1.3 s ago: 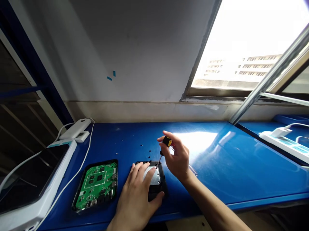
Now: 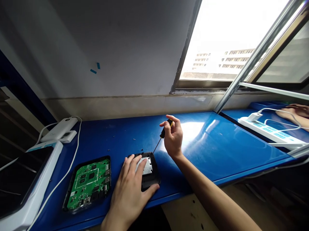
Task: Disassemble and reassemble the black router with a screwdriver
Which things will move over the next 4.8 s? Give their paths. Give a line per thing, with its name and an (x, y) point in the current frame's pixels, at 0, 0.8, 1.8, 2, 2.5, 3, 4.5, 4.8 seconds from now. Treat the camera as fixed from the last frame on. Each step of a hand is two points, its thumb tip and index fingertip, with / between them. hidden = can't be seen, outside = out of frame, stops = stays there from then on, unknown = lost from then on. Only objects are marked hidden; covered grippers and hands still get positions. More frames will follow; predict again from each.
black and yellow screwdriver: (163, 134) (157, 142) (157, 142) (157, 142) (157, 142) (158, 142) (160, 143) (158, 144)
left hand: (151, 181)/(146, 160) (152, 181)/(146, 161) (151, 181)/(147, 163) (150, 181)/(149, 171) (151, 181)/(152, 172) (151, 181)/(151, 174) (150, 181)/(152, 172) (150, 181)/(151, 171)
right hand: (166, 122)/(166, 117) (160, 127)/(156, 126) (161, 127)/(157, 126) (161, 127)/(157, 126) (161, 127)/(157, 126) (161, 128)/(157, 126) (165, 130)/(161, 127) (162, 133)/(156, 127)

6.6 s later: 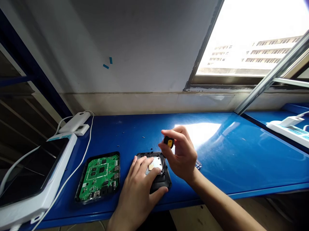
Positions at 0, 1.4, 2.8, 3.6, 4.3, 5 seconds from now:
right hand: (162, 143)/(162, 134) (170, 139)/(164, 130) (171, 142)/(165, 134) (163, 140)/(163, 129) (166, 139)/(164, 133) (170, 140)/(162, 130)

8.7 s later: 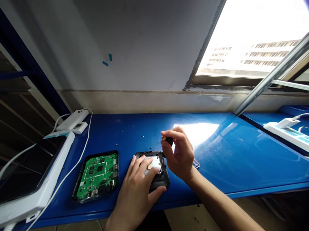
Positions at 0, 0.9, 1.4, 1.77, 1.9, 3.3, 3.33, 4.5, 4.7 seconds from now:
black and yellow screwdriver: (166, 146) (165, 146) (165, 145) (165, 145) (165, 145) (166, 134) (166, 134) (159, 140) (158, 140)
left hand: (157, 184)/(158, 173) (157, 184)/(157, 172) (157, 183)/(157, 171) (157, 184)/(157, 171) (157, 184)/(157, 172) (149, 184)/(144, 164) (148, 183)/(143, 164) (150, 177)/(141, 166) (150, 176)/(141, 166)
right hand: (163, 140)/(160, 134) (164, 139)/(159, 132) (162, 140)/(159, 133) (162, 140)/(159, 133) (161, 140)/(160, 134) (167, 126)/(170, 121) (167, 127)/(170, 121) (162, 128)/(163, 124) (161, 128)/(162, 125)

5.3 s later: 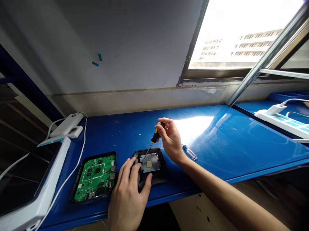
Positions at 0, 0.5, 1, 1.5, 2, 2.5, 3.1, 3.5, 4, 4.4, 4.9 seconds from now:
black and yellow screwdriver: (155, 137) (156, 137) (157, 136) (145, 139) (141, 140) (143, 141) (140, 140) (140, 141) stops
right hand: (157, 125)/(158, 122) (158, 125)/(158, 122) (157, 126)/(158, 122) (144, 137)/(137, 125) (129, 145)/(131, 132) (134, 143)/(133, 131) (135, 141)/(129, 129) (141, 137)/(131, 129) (143, 135)/(131, 125) (129, 147)/(128, 135) (126, 149)/(129, 137)

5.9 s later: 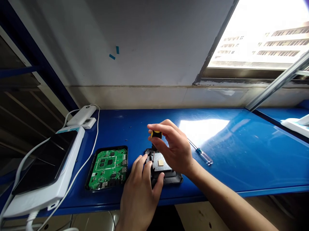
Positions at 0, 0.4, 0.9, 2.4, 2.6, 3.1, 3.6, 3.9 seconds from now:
right hand: (153, 138)/(148, 129) (152, 142)/(151, 134) (159, 135)/(152, 128) (152, 136)/(147, 124) (147, 145)/(147, 133) (148, 138)/(149, 129) (149, 138)/(148, 123) (158, 135)/(149, 124)

